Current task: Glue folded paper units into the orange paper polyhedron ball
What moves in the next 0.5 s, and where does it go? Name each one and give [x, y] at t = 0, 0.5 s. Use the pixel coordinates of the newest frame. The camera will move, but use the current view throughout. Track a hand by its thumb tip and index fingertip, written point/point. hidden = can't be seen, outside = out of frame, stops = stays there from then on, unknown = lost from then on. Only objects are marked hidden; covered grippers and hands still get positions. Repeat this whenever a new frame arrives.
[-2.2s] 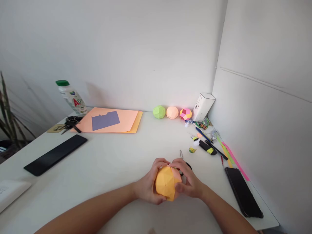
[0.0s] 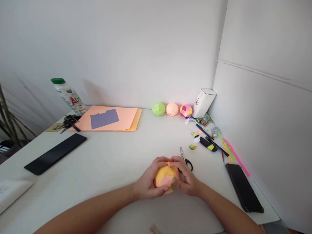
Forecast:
left hand: [168, 189]/[171, 166] [170, 178]/[166, 163]
right hand: [173, 184]/[168, 167] [170, 193]/[164, 164]

